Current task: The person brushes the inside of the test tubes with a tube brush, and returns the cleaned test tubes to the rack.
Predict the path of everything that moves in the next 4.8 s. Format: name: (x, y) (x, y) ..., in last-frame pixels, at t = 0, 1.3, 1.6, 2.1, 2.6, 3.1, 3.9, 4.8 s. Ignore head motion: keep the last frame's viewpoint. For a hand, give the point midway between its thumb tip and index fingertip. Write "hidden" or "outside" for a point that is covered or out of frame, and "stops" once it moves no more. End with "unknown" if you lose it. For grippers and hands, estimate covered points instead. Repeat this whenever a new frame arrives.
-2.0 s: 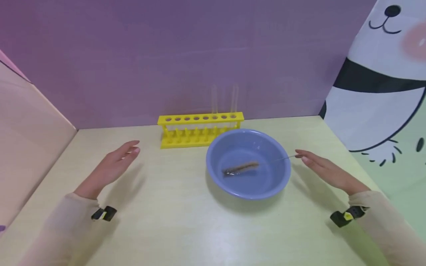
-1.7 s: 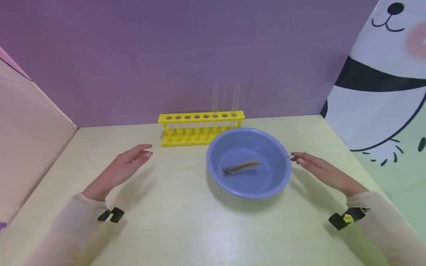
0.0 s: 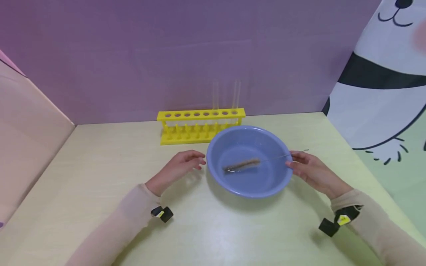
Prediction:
blue plastic basin: (249, 162) (249, 161) (244, 162) (235, 163) (229, 163) (222, 164) (209, 166) (197, 167)
wire-handled tube brush: (264, 160) (263, 160) (259, 160) (251, 162) (245, 161) (237, 162) (227, 163) (215, 165)
left hand: (205, 158) (212, 158) (208, 158) (198, 159) (194, 161) (186, 161) (173, 163) (162, 164)
right hand: (287, 159) (287, 159) (282, 160) (273, 164) (267, 164) (259, 164) (248, 166) (236, 168)

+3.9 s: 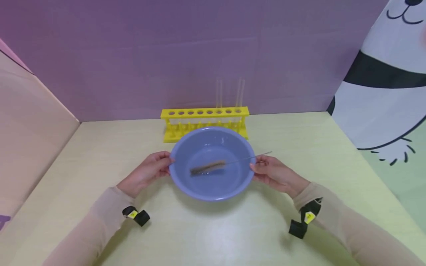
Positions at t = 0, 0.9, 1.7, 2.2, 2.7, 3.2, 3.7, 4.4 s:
blue plastic basin: (212, 164) (201, 165) stops
wire-handled tube brush: (230, 162) (219, 163) stops
left hand: (176, 161) (165, 162) (163, 162) (163, 162) (163, 162) (162, 161) (158, 156) (162, 134)
right hand: (251, 165) (239, 167) (238, 167) (239, 167) (239, 167) (250, 159) (254, 155) (254, 155)

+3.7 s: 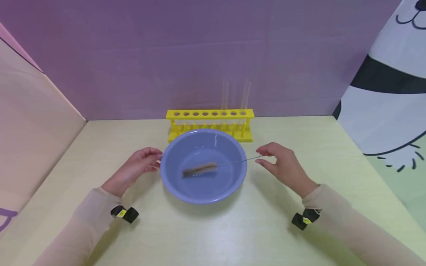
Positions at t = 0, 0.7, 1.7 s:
left hand: (163, 156) (167, 135) (206, 108)

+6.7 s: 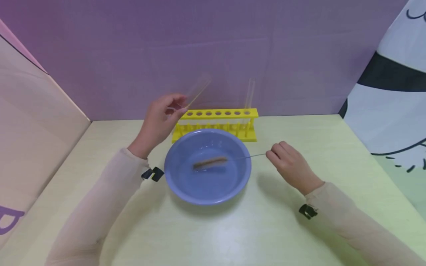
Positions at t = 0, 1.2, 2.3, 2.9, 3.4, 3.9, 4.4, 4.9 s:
wire-handled tube brush: (232, 159) (245, 148) (247, 146) (248, 149) stops
clear glass test tube: (186, 104) (162, 144) (163, 154) (166, 157) stops
left hand: (189, 105) (167, 146) (170, 155) (172, 158) stops
right hand: (273, 153) (293, 146) (294, 146) (296, 148) (295, 148) (291, 149) stops

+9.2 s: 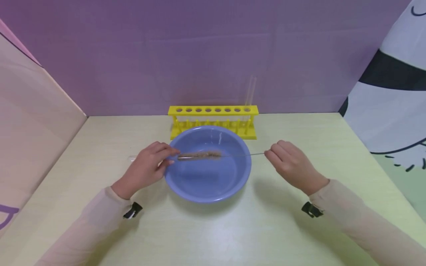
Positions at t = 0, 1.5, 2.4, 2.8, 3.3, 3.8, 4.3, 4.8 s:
wire-handled tube brush: (224, 154) (219, 155) (217, 155) (215, 156) (211, 158) (206, 158) (200, 159) (194, 159)
right hand: (271, 152) (264, 155) (260, 156) (258, 158) (255, 161) (250, 161) (244, 161) (238, 160)

